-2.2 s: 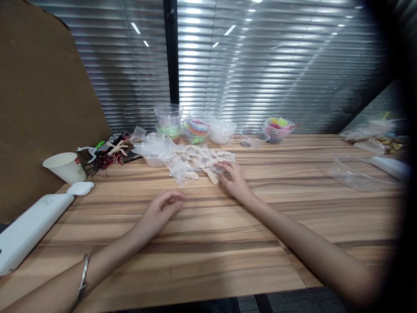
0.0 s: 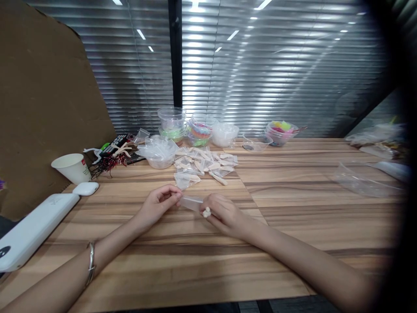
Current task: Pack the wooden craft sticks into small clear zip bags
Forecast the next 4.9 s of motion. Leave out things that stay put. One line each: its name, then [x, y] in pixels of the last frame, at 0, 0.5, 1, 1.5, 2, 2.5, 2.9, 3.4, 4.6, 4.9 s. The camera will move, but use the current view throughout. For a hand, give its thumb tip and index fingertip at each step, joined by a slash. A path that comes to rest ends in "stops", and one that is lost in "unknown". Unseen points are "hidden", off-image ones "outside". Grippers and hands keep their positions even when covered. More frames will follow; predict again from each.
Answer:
small clear zip bag: [190, 204] [189, 207] [184, 209] [184, 215] [184, 218] [183, 213] [182, 214] [186, 220] [191, 230] [189, 234]
bunch of wooden craft sticks: [207, 212] [201, 238] [201, 222] [200, 226] [200, 226] [203, 222] [202, 224] [211, 213] [209, 213] [209, 216]
left hand: [182, 195]/[182, 196] [194, 225]/[194, 187] [192, 221]/[193, 191] [194, 231]/[199, 199] [194, 232]/[198, 200] [191, 229]/[188, 187] [190, 226]/[189, 190] [195, 234]/[197, 202] [184, 217]/[197, 215] [187, 224]/[198, 215]
right hand: [207, 214]/[203, 214] [202, 230]/[186, 224] [207, 222]/[190, 210] [205, 225]/[190, 212] [204, 225]/[190, 211] [206, 223]/[194, 214] [205, 226]/[192, 213] [200, 217]/[198, 219] [197, 217]/[203, 225] [196, 220]/[202, 226]

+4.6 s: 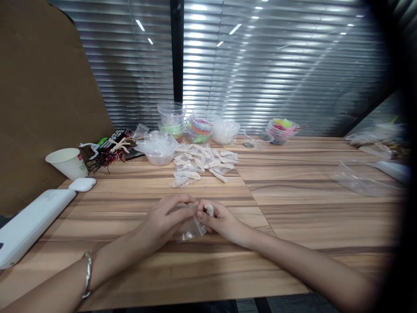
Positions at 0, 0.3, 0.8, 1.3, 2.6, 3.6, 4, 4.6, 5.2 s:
small clear zip bag: [191, 229] [189, 233] [187, 235] [191, 220] [187, 213] [185, 211] [186, 214] [186, 211] [188, 219]
bunch of wooden craft sticks: [209, 210] [209, 214] [206, 216] [209, 211] [218, 203] [202, 212] [200, 211] [196, 206] [191, 214]
left hand: [184, 215]/[197, 213] [187, 221]/[198, 212] [192, 217]/[199, 211] [195, 231]/[198, 211] [188, 218]/[189, 192] [190, 224]/[188, 189] [191, 227]/[191, 193] [190, 223]/[188, 188] [193, 233]/[197, 204]
right hand: [197, 215]/[203, 222] [196, 218]/[202, 224] [201, 221]/[192, 222] [200, 214]/[204, 218] [216, 187]/[207, 204] [205, 206]/[198, 212] [202, 204]/[209, 209] [202, 210]/[200, 202] [201, 217]/[201, 216]

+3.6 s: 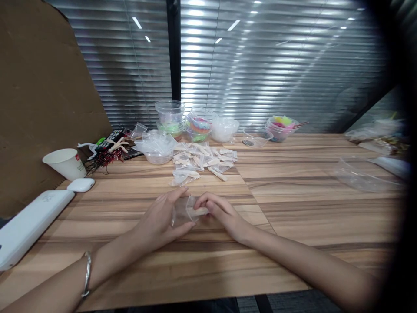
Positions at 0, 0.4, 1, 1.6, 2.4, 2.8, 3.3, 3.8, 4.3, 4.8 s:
small clear zip bag: [184, 210] [185, 213] [185, 210] [187, 218] [193, 223] [193, 222] [191, 219] [188, 212] [184, 208] [185, 210]
bunch of wooden craft sticks: [201, 210] [199, 210] [195, 205] [190, 213] hidden hidden hidden hidden hidden hidden
left hand: [189, 223]/[187, 188] [190, 226]/[190, 192] [190, 222]/[187, 187] [193, 232]/[196, 203] [196, 238]/[204, 207] [194, 237]/[203, 208] [192, 232]/[199, 204] [190, 225]/[192, 194] [187, 218]/[185, 187] [189, 221]/[188, 190]
right hand: [204, 205]/[197, 210] [201, 203]/[209, 208] [201, 209]/[199, 201] [200, 216]/[200, 215] [199, 220]/[203, 222] [197, 223]/[203, 224] [195, 221]/[203, 221] [197, 211]/[197, 217] [199, 216]/[194, 217] [196, 223]/[193, 221]

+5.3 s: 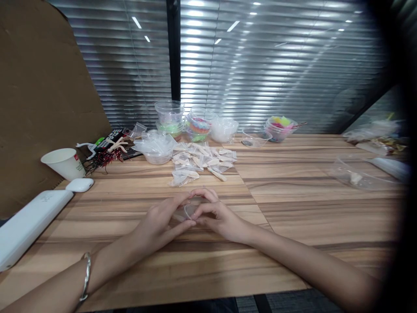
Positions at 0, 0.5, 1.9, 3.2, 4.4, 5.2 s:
small clear zip bag: [185, 211] [186, 217] [187, 223] [187, 225] [186, 229] [185, 226]
left hand: [188, 224]/[193, 196] [191, 226]/[199, 201] [193, 218]/[192, 210] [192, 217]/[197, 203] [193, 220]/[198, 208] [193, 216]/[196, 203]
right hand: [196, 222]/[192, 224] [195, 223]/[190, 225] [196, 209]/[193, 205] [197, 204]/[197, 207] [196, 208]/[195, 209] [195, 212]/[194, 202]

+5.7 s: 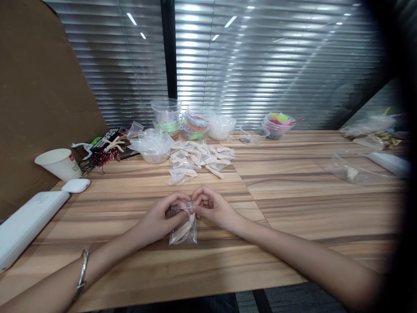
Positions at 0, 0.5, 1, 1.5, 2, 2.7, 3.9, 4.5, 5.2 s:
left hand: [191, 213]/[193, 202] [185, 207]/[187, 197] [186, 207]/[187, 195] [189, 211]/[189, 198] [188, 210]/[189, 197] [186, 206]/[187, 197] [189, 211]/[191, 198] [188, 209]/[189, 202] [186, 208]/[180, 215]

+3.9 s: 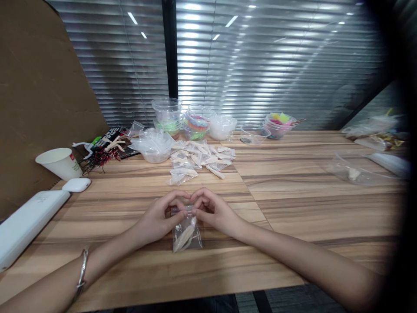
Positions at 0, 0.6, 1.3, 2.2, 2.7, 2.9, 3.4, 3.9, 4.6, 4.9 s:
small clear zip bag: [187, 230] [186, 227] [189, 228] [194, 232] [194, 228] [195, 228] [192, 222] [194, 220] [195, 201] [193, 199]
bunch of wooden craft sticks: [186, 235] [186, 232] [188, 234] [192, 239] [192, 236] [193, 236] [191, 228] [192, 226] [195, 207] [192, 205]
left hand: [189, 211]/[191, 198] [189, 209]/[189, 203] [187, 208]/[181, 215] [193, 217]/[187, 224] [190, 208]/[177, 216] [189, 208]/[176, 216] [186, 200]/[178, 209] [184, 199]/[177, 209] [191, 208]/[188, 213] [189, 206]/[188, 210]
right hand: [192, 211]/[192, 202] [192, 210]/[192, 201] [194, 210]/[193, 199] [192, 215]/[194, 218] [192, 209]/[203, 212] [194, 205]/[203, 212] [198, 197]/[197, 208] [200, 196]/[201, 207] [204, 187]/[204, 195] [200, 192]/[196, 194]

